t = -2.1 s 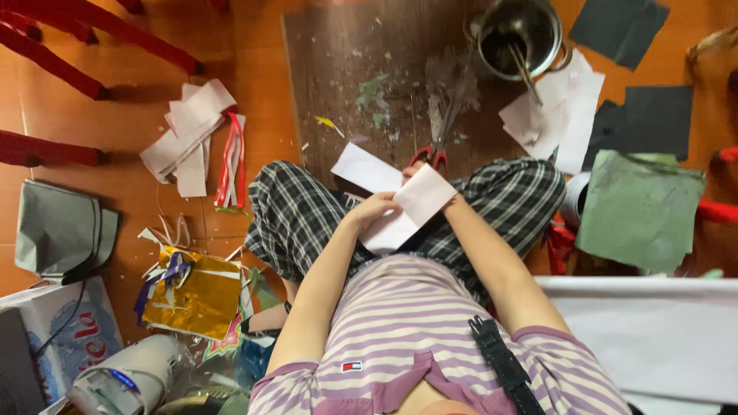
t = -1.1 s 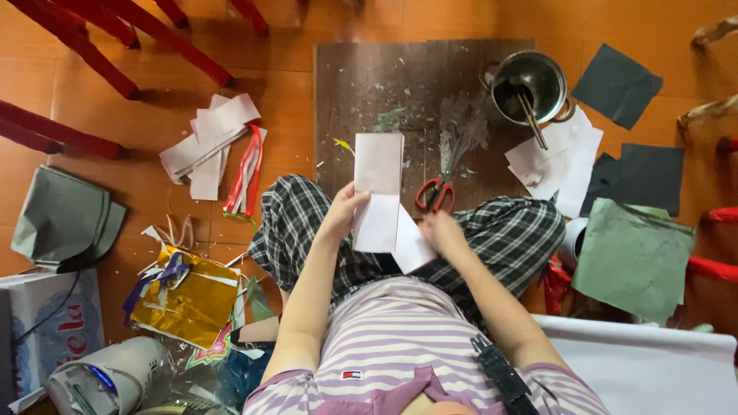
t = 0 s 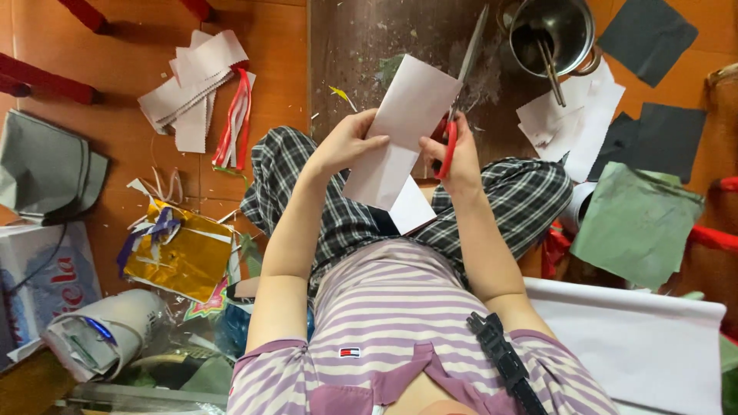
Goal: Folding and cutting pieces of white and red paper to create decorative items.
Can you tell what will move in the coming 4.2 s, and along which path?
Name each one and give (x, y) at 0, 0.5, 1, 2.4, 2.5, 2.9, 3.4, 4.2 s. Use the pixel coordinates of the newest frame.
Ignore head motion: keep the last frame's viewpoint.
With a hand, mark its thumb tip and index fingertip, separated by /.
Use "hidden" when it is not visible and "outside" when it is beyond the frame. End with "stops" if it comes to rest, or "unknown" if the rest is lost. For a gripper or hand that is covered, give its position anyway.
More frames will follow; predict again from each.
red-handled scissors: (457, 106) (474, 106) (505, 111) (424, 144) (424, 146) (434, 147) (431, 152) (427, 143)
folded pinkish-white paper: (400, 130) (404, 91) (388, 85) (428, 86) (428, 87) (436, 108) (430, 119) (420, 129)
left hand: (387, 138)/(393, 120) (391, 131)/(387, 118) (373, 115)/(371, 112) (411, 114)/(408, 116) (411, 115)/(409, 114) (420, 130)/(419, 131) (420, 138)/(418, 140) (413, 136)/(411, 137)
right hand: (424, 138)/(436, 117) (418, 119)/(435, 110) (457, 114)/(481, 106) (407, 159)/(406, 163) (408, 161)/(408, 164) (417, 160)/(415, 161) (417, 161)/(416, 166) (417, 153)/(414, 155)

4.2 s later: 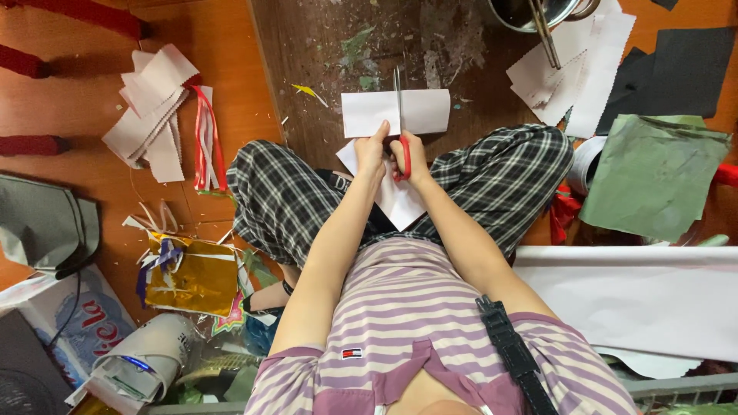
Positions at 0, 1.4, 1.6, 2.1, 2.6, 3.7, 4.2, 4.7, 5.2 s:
red-handled scissors: (401, 129) (416, 127) (411, 137) (425, 129) (432, 132) (411, 131) (410, 134) (401, 186) (376, 184)
folded pinkish-white paper: (392, 113) (368, 132) (368, 145) (373, 161) (375, 174) (356, 132) (356, 127) (319, 107) (329, 112)
left hand: (386, 122)/(385, 122) (336, 148)/(343, 135) (338, 145)/(344, 139) (345, 156)/(348, 141) (345, 162)/(351, 153) (360, 153)/(362, 143) (363, 150)/(361, 144) (328, 133)/(330, 127) (333, 142)/(335, 133)
right hand: (392, 141)/(390, 144) (390, 160)/(397, 140) (383, 170)/(391, 142) (395, 161)/(407, 143) (399, 167)/(411, 143) (385, 165)/(394, 144) (387, 160)/(397, 142) (387, 191)/(385, 181) (365, 207)/(360, 181)

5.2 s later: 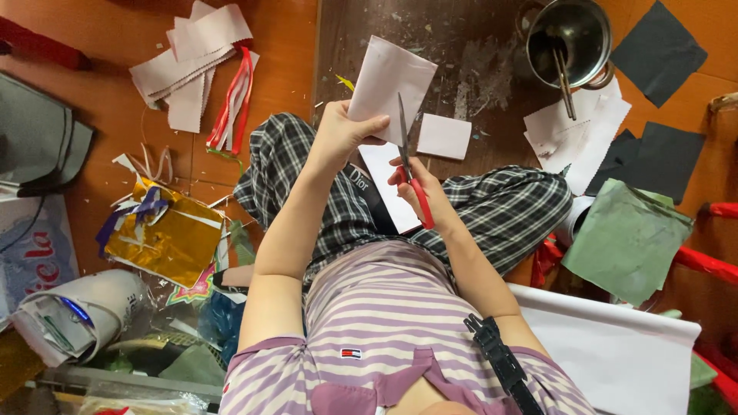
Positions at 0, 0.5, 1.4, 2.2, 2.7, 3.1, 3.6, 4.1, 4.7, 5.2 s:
red-handled scissors: (409, 169) (407, 167) (405, 162) (402, 166) (399, 168) (409, 161) (410, 157) (408, 137) (372, 119) (431, 133)
folded pinkish-white paper: (390, 89) (386, 90) (386, 102) (386, 118) (383, 120) (396, 132) (396, 147) (390, 152) (356, 131) (367, 117)
left hand: (385, 117)/(386, 111) (384, 118)/(383, 114) (387, 128)/(385, 124) (383, 109)/(384, 113) (379, 103)/(380, 108) (396, 122)/(396, 125) (401, 124)/(400, 128) (399, 120)/(399, 125) (361, 103)/(362, 107) (357, 94)/(359, 93)
right hand: (397, 186)/(392, 165) (392, 183)/(393, 173) (391, 175)/(392, 178) (387, 175)/(386, 179) (385, 183)/(398, 144) (390, 171)/(389, 162) (391, 171)/(392, 158) (392, 148)/(390, 131) (362, 127)/(361, 123) (419, 149)/(419, 150)

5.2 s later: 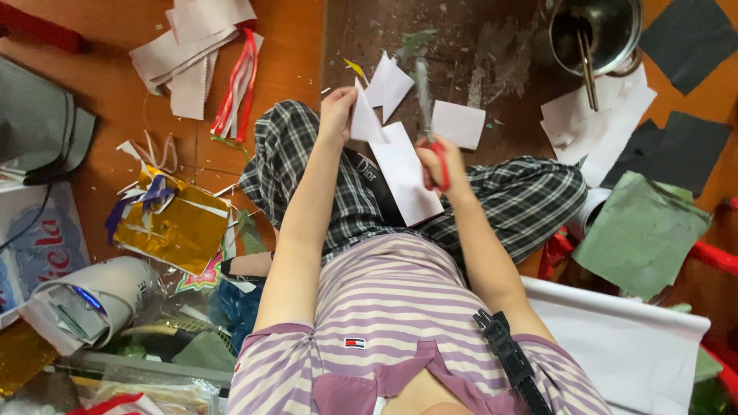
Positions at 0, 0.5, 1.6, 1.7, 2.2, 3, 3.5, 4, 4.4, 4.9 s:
red-handled scissors: (430, 133) (534, 175) (514, 137) (511, 138) (501, 141) (475, 137) (435, 177) (423, 172) stops
folded pinkish-white paper: (364, 118) (387, 102) stops
small folded pinkish-white paper square: (458, 124) (458, 124) (459, 125) (452, 130) (436, 129) (417, 104) (399, 75) (406, 77) stops
left hand: (355, 89)/(358, 88) (435, 108)/(437, 100) (454, 138)/(447, 126) (439, 137)/(439, 127) (410, 129)/(417, 126) (422, 139)/(419, 130) (399, 115)/(399, 108) (400, 122)/(399, 111) stops
right hand: (418, 148)/(417, 149) (530, 184)/(519, 176) (482, 151)/(491, 136) (475, 153)/(491, 136) (461, 160)/(475, 143) (440, 153)/(453, 138) (424, 180)/(420, 172) (406, 187)/(406, 166) (401, 190)/(402, 169) (398, 188)/(401, 169)

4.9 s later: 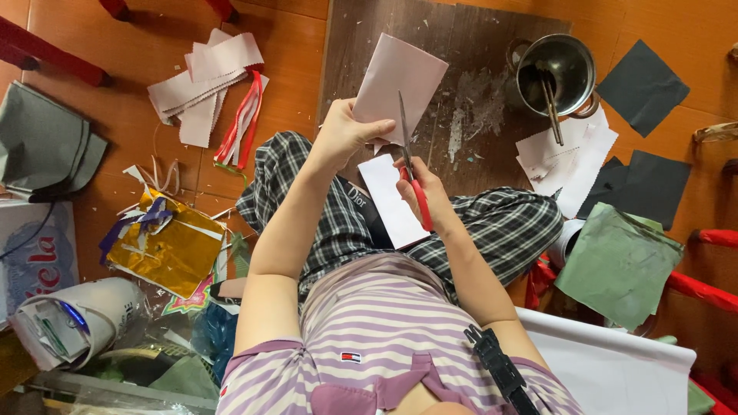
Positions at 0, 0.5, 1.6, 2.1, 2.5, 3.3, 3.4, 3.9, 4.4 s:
small folded pinkish-white paper square: (400, 89) (398, 92) (407, 103) (399, 105) (405, 120) (411, 133) (411, 132) (410, 140) (403, 146)
left hand: (392, 123)/(390, 115) (390, 127)/(388, 120) (393, 120)/(394, 121) (385, 103)/(385, 108) (392, 119)/(392, 123) (400, 133)/(400, 138) (400, 133)/(400, 137) (401, 126)/(400, 131) (400, 118)/(399, 123)
right hand: (391, 182)/(394, 167) (393, 179)/(395, 182) (391, 172)/(390, 176) (387, 182)/(419, 141) (393, 181)/(395, 168) (395, 178)/(392, 165) (394, 181)/(392, 169) stops

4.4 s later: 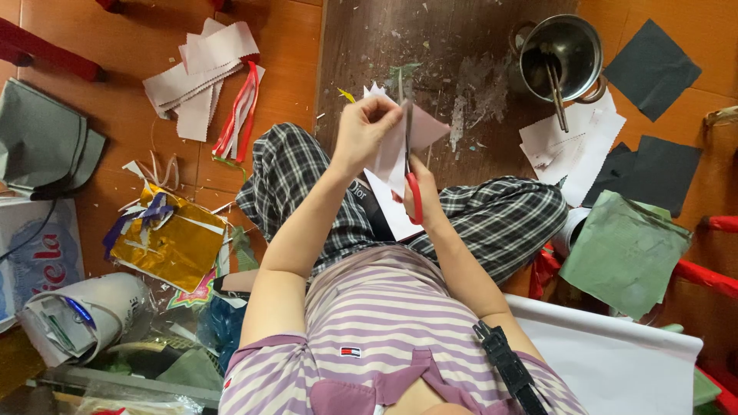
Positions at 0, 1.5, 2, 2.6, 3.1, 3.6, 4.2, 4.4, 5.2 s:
red-handled scissors: (409, 158) (406, 155) (400, 145) (369, 121) (473, 133) (513, 152) stops
folded pinkish-white paper: (375, 92) (375, 92) (375, 92) (375, 92) (375, 92) (375, 92) (439, 98) (444, 103) (473, 129)
folded white paper strip: (393, 206) (393, 206) (393, 206) (393, 206) (393, 206) (393, 206) (393, 206) (393, 206) (466, 193)
small folded pinkish-white paper square: (404, 138) (393, 151) (385, 151) (358, 139) (357, 143) (391, 118) (403, 121) (403, 124) (398, 135)
left hand: (399, 110)/(399, 115) (396, 117)/(395, 118) (391, 114)/(389, 116) (358, 102)/(358, 103) (351, 107)/(352, 108) (373, 117)/(366, 109) (398, 133)/(391, 123) (396, 136)/(390, 126) (399, 151)/(401, 126)
right hand: (398, 173)/(390, 166) (389, 172)/(391, 149) (389, 156)/(384, 141) (365, 133)/(360, 119) (461, 143)/(474, 142) (456, 139)/(461, 132) (410, 127)/(429, 113) (411, 129)/(426, 111) (441, 170)/(452, 165)

